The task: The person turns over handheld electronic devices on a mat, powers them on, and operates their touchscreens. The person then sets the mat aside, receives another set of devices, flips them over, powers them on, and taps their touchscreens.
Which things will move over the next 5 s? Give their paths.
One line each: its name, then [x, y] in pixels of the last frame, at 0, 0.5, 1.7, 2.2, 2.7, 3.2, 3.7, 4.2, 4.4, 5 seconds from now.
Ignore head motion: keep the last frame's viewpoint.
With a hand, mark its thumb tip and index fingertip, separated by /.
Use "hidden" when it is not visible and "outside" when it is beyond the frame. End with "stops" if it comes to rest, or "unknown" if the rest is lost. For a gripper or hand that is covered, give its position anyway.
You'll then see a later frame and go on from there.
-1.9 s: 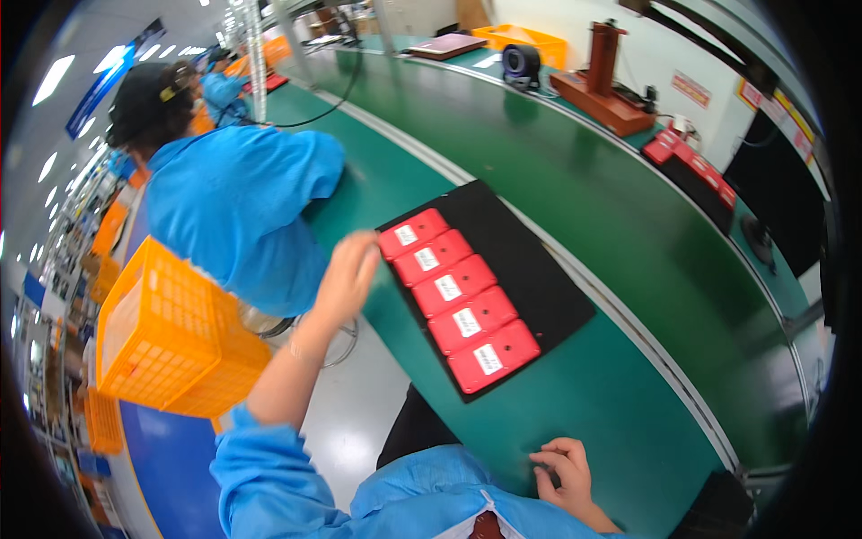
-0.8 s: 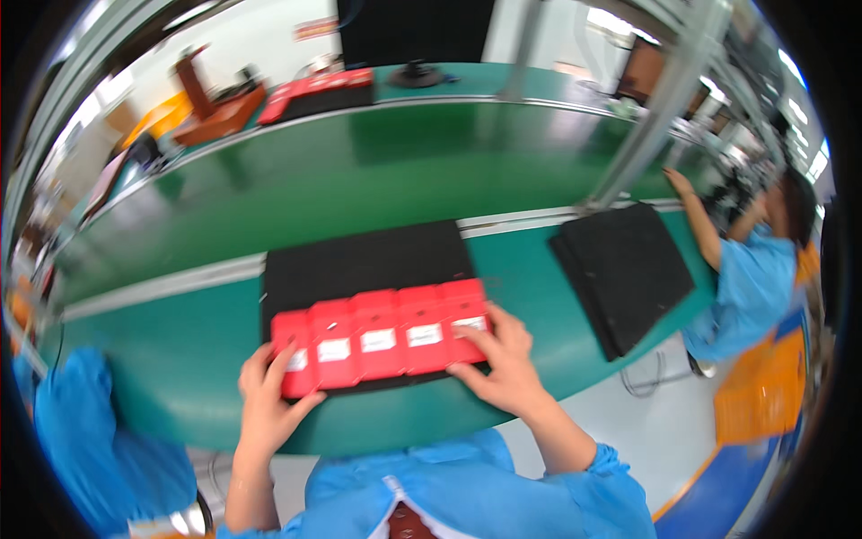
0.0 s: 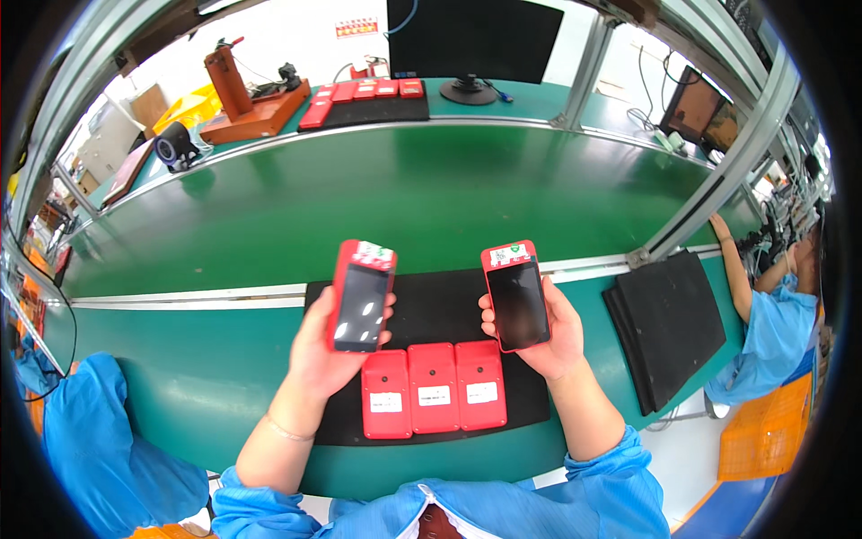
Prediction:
red handheld terminal: [361, 298] [394, 278] [388, 283] [397, 284] [413, 289] stops
red handheld terminal: [387, 393] [387, 393] [387, 393] [387, 393] [393, 398] [372, 389] [367, 362] stops
red handheld terminal: [481, 385] [481, 385] [481, 385] [481, 385] [489, 389] [512, 381] [519, 363] [535, 352] [540, 354] [531, 371]
red handheld terminal: [516, 296] [516, 285] [508, 285] [505, 287] [488, 292] stops
left hand: [323, 287]/[372, 279] [360, 270]/[399, 256] [358, 275]/[393, 262] [367, 275]/[402, 267] [422, 429]/[410, 375] [373, 426]/[361, 380] [335, 368]/[372, 345] [326, 369]/[372, 352] stops
right hand: [549, 275]/[498, 275] [540, 265]/[498, 265] [533, 263]/[493, 265] [529, 264]/[487, 271] [476, 427]/[468, 391] [503, 416]/[505, 384] [557, 344]/[505, 340] [568, 328]/[508, 328] [572, 332]/[517, 333] [562, 349]/[510, 351]

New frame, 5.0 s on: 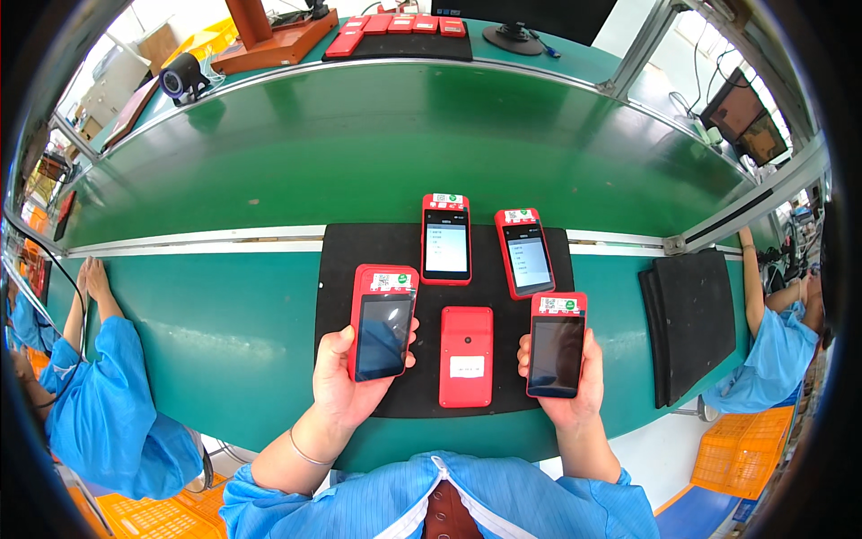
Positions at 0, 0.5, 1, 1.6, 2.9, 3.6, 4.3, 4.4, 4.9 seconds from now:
red handheld terminal: [466, 357] [466, 357] [474, 344] [491, 341] [488, 349] [472, 338] [481, 334] stops
left hand: [343, 325]/[390, 305] [351, 342]/[346, 311] [328, 303]/[327, 280] [335, 305]/[339, 283] [338, 310]/[345, 289] [347, 311]/[345, 275] [355, 324]/[363, 283] stops
right hand: [595, 328]/[541, 323] [583, 348]/[582, 328] [469, 384]/[489, 329] [529, 330]/[475, 318] [529, 334]/[470, 329] [487, 350]/[506, 315] [425, 406]/[397, 395] [423, 408]/[396, 396] [407, 406]/[396, 396]

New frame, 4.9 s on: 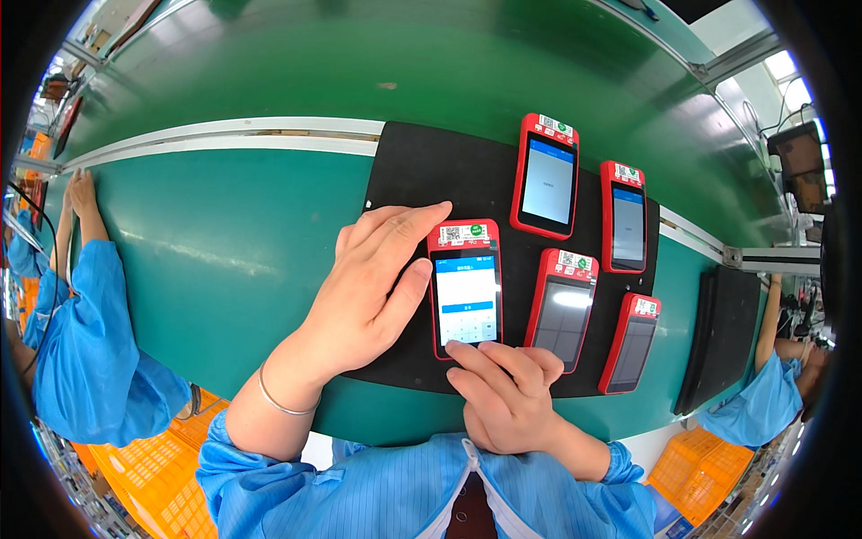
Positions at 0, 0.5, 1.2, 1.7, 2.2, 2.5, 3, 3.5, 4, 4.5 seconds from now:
red handheld terminal: [466, 288] [466, 288] [466, 288] [466, 288] [466, 288] [466, 288] [466, 288] [482, 288] [510, 280] [487, 137]
left hand: [418, 270]/[442, 212] [417, 272]/[441, 214] [390, 281]/[431, 263] [385, 295]/[431, 276] [387, 295]/[432, 275] [396, 298]/[442, 281] [386, 282]/[435, 240] [459, 374]/[487, 235] [433, 339]/[495, 217] [410, 190]/[436, 61]
right hand: [463, 388]/[454, 374] [478, 386]/[462, 366] [532, 358]/[520, 331] [503, 362]/[486, 335] [511, 360]/[492, 334] [511, 360]/[493, 334] [521, 361]/[504, 336] [652, 360]/[671, 331] [601, 353]/[660, 313] [611, 339]/[667, 303]

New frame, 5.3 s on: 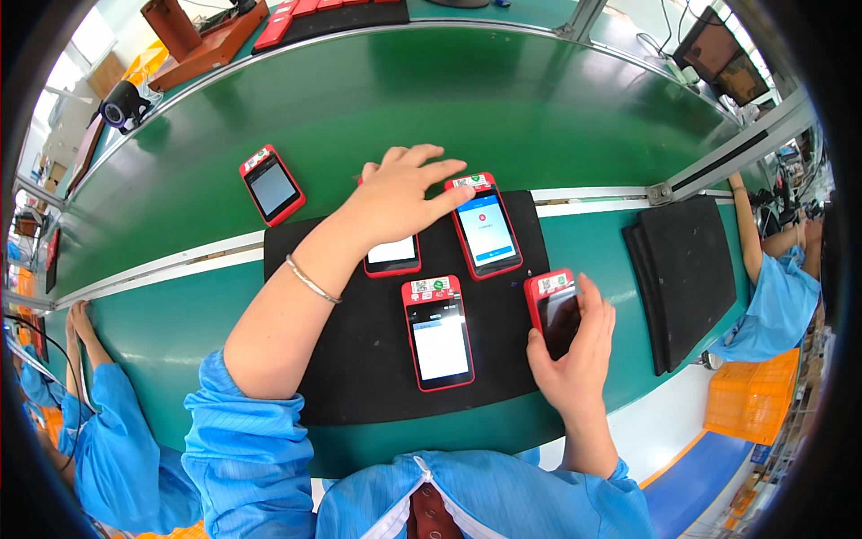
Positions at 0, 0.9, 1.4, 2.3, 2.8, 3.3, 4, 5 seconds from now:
red handheld terminal: [391, 229] [365, 326] [373, 340] stops
red handheld terminal: [438, 333] [438, 333] [423, 409] [289, 324] [306, 312] [315, 338] stops
red handheld terminal: [555, 318] [512, 323] [510, 297] [507, 274] [490, 295] stops
red handheld terminal: [483, 225] [440, 326] stops
left hand: [463, 197]/[451, 164] [406, 301]/[408, 268] [376, 387]/[362, 325] [255, 323]/[295, 293] [279, 315]/[268, 273] [266, 286]/[286, 262] [318, 282]/[335, 269] [261, 356]/[274, 342]
right hand: [543, 335]/[583, 278] [500, 347]/[525, 282] [501, 317]/[527, 255] [495, 290]/[521, 225] [494, 322]/[525, 265] [444, 359]/[425, 326] [482, 329]/[466, 299] [449, 367]/[438, 340]

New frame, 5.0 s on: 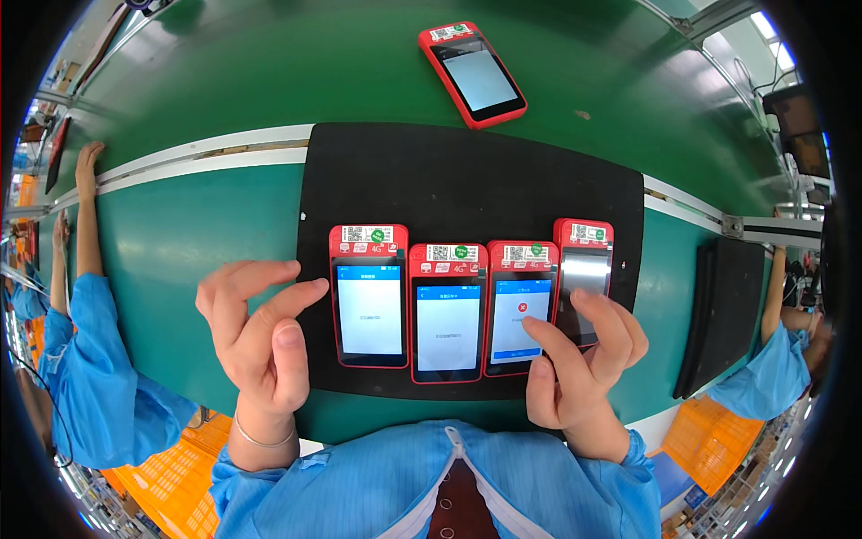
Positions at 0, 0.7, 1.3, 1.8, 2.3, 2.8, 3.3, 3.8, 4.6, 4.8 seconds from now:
left hand: [295, 320]/[313, 292] [304, 311]/[320, 288] [304, 315]/[320, 292] [343, 380]/[342, 350] [351, 388]/[346, 354] [349, 402]/[348, 374] [344, 407]/[340, 377] [346, 405]/[342, 374] [364, 382]/[323, 320] [366, 371]/[329, 296]
right hand: [536, 360]/[533, 325] [513, 387]/[505, 355] [512, 385]/[505, 352] [511, 389]/[506, 355] [515, 393]/[513, 360] [509, 390]/[506, 356] [527, 383]/[522, 343] [549, 334]/[548, 301] [553, 383]/[546, 353] [555, 386]/[548, 356]

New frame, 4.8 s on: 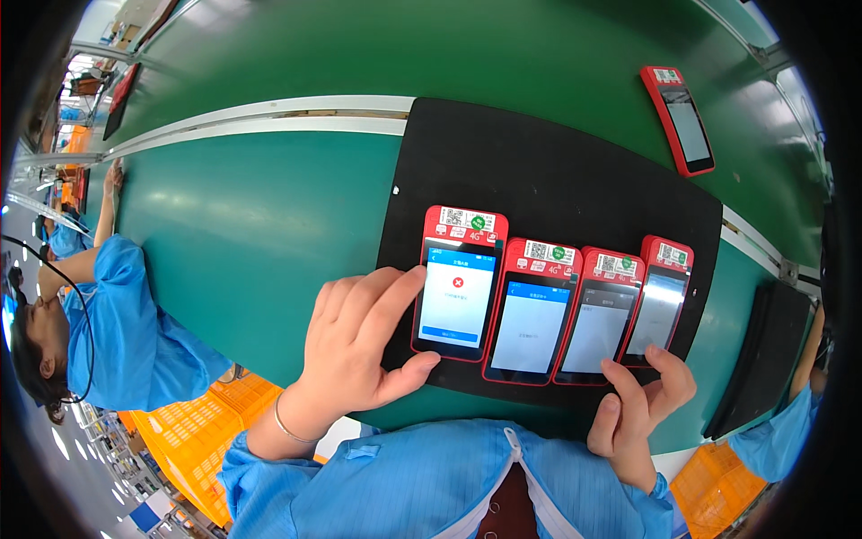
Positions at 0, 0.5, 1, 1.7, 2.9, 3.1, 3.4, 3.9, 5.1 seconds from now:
left hand: [436, 354]/[415, 273] [424, 354]/[407, 285] [427, 377]/[418, 325] [427, 389]/[417, 339] [452, 401]/[434, 326] [459, 396]/[435, 317] [457, 388]/[426, 295] [455, 363]/[425, 269] [512, 385]/[505, 297]
right hand: [609, 397]/[607, 366] [608, 394]/[606, 363] [609, 394]/[607, 363] [609, 393]/[605, 364] [609, 395]/[606, 365] [610, 394]/[605, 365] [611, 394]/[608, 366] [610, 395]/[606, 368] [660, 322]/[663, 291]

